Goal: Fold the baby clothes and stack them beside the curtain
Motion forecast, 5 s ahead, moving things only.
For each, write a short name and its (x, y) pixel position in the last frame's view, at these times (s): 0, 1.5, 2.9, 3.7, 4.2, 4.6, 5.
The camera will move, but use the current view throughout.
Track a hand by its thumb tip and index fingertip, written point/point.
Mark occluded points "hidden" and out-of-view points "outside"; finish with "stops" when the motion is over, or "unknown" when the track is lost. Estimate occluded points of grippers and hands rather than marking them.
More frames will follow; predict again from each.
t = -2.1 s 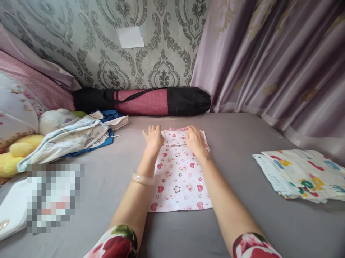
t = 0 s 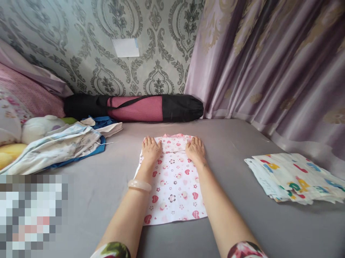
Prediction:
left hand: (159, 142)/(152, 138) (160, 137)/(161, 133) (127, 126)/(138, 126) (145, 130)/(150, 130) (159, 140)/(160, 137) (159, 142)/(161, 142) (157, 143)/(160, 142)
right hand: (190, 142)/(194, 138) (173, 141)/(178, 135) (149, 144)/(152, 137) (152, 142)/(152, 136) (159, 145)/(160, 137) (176, 142)/(178, 134) (177, 145)/(179, 137)

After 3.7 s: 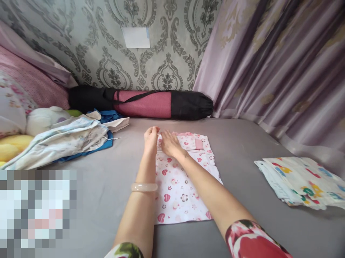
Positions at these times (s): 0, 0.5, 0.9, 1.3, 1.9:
white baby shirt with pink hearts: (182, 178) (181, 177) (182, 176) (182, 175) (188, 184)
left hand: (154, 127)/(159, 128) (167, 138)/(169, 135) (167, 140)/(169, 140) (166, 141)/(168, 139) (137, 128)/(149, 128)
right hand: (161, 140)/(160, 133) (168, 142)/(168, 135) (185, 140)/(186, 133) (186, 144)/(187, 136) (226, 247)/(207, 219)

